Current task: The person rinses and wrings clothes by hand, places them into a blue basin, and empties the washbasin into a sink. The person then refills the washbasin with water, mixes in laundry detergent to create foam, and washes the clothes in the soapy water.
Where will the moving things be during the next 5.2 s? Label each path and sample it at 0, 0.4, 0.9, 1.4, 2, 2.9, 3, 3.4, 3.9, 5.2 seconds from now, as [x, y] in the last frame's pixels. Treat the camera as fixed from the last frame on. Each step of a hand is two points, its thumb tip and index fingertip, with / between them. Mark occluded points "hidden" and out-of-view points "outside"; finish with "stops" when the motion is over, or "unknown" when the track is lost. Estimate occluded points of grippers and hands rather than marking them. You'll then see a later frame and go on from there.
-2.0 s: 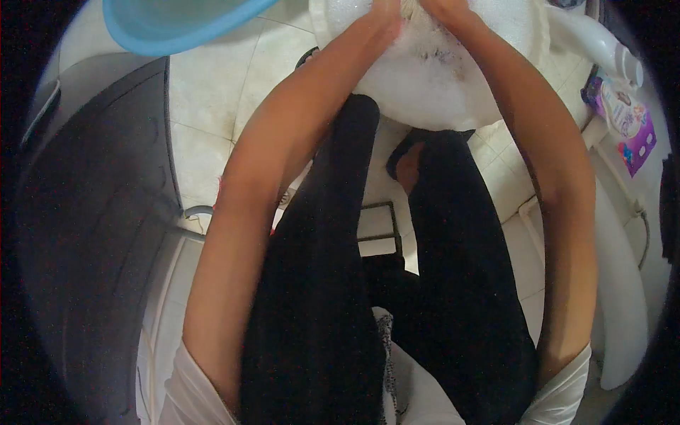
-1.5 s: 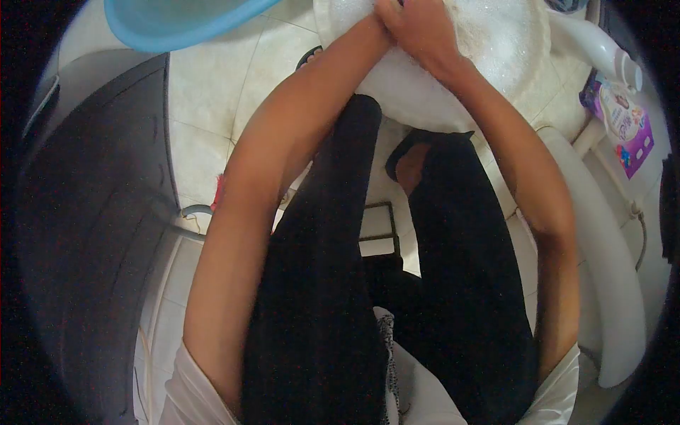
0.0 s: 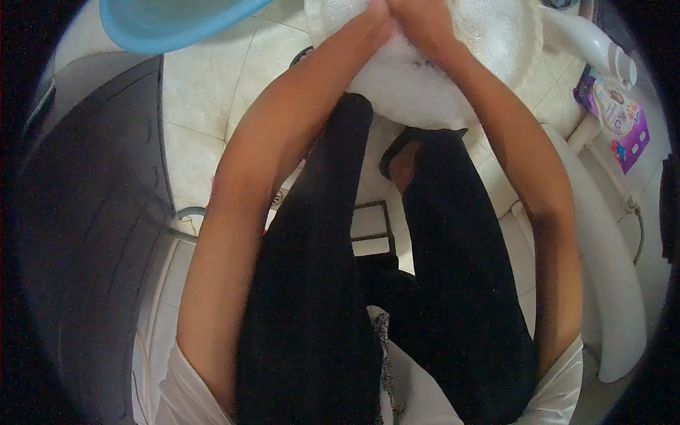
beige printed shirt: [391, 11] [399, 16] [410, 15] [386, 17] hidden hidden [405, 11] [405, 11] [406, 12] hidden

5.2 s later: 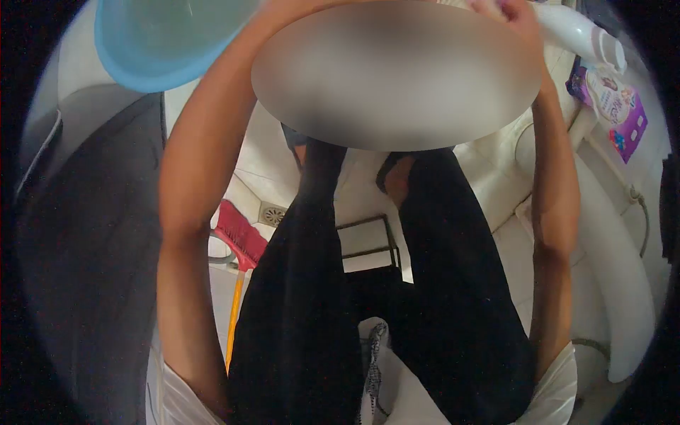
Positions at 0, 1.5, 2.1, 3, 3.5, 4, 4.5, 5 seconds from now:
beige printed shirt: hidden [413, 25] [424, 25] [442, 12] [425, 8] outside [430, 37] [406, 61]

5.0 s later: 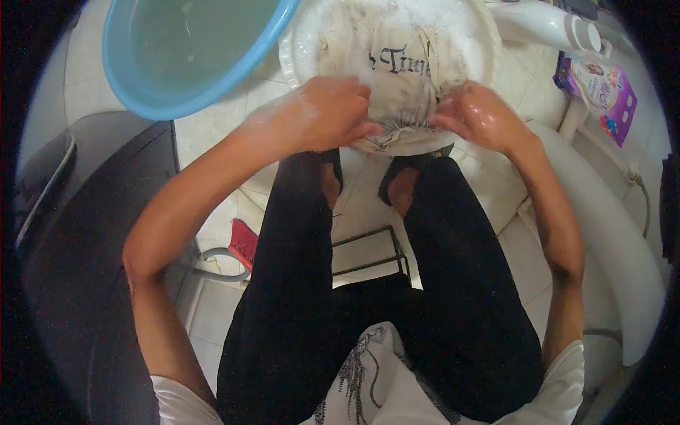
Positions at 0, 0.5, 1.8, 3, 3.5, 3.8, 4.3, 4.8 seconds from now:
beige printed shirt: [395, 76] [392, 78] [394, 43] [437, 24] [353, 36] [371, 40] [365, 38] [373, 38]
left hand: [361, 139]/[359, 115] [368, 121]/[390, 54] [370, 47]/[370, 35] outside [357, 33]/[394, 24] [357, 47]/[381, 41] [362, 28]/[380, 25] [367, 30]/[375, 26]
right hand: [440, 130]/[443, 116] [420, 128]/[398, 69] [415, 40]/[420, 27] outside [372, 32]/[375, 19] [378, 25]/[378, 10] [361, 27]/[369, 5] [373, 16]/[378, 2]

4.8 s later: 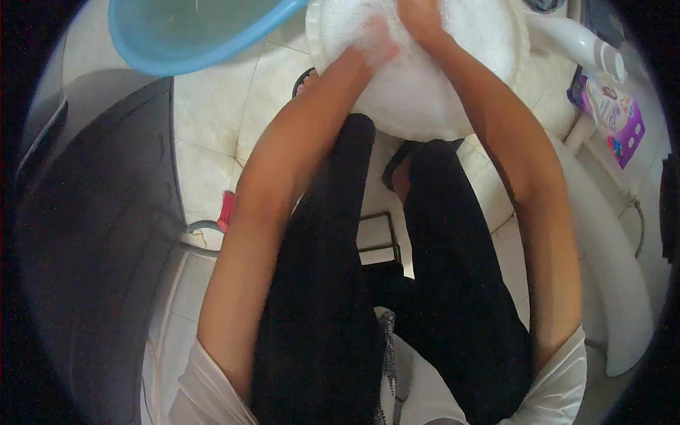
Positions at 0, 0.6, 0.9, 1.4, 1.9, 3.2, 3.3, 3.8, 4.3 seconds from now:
beige printed shirt: [393, 17] [408, 24] [398, 25] [410, 21] [377, 23] [380, 17] [376, 17] [387, 22] [366, 26]
left hand: [390, 7]/[398, 6] [409, 31]/[390, 5] [417, 19]/[406, 8] [412, 10]/[408, 5] [399, 9]/[403, 7] [396, 3]/[411, 5] [391, 5]/[407, 7] [387, 1]/[405, 3] [385, 0]/[409, 3]
right hand: outside [410, 6]/outside [399, 9]/outside outside [373, 32]/[378, 15] [386, 9]/[394, 0] [372, 25]/[381, 12] outside [364, 23]/[378, 11]

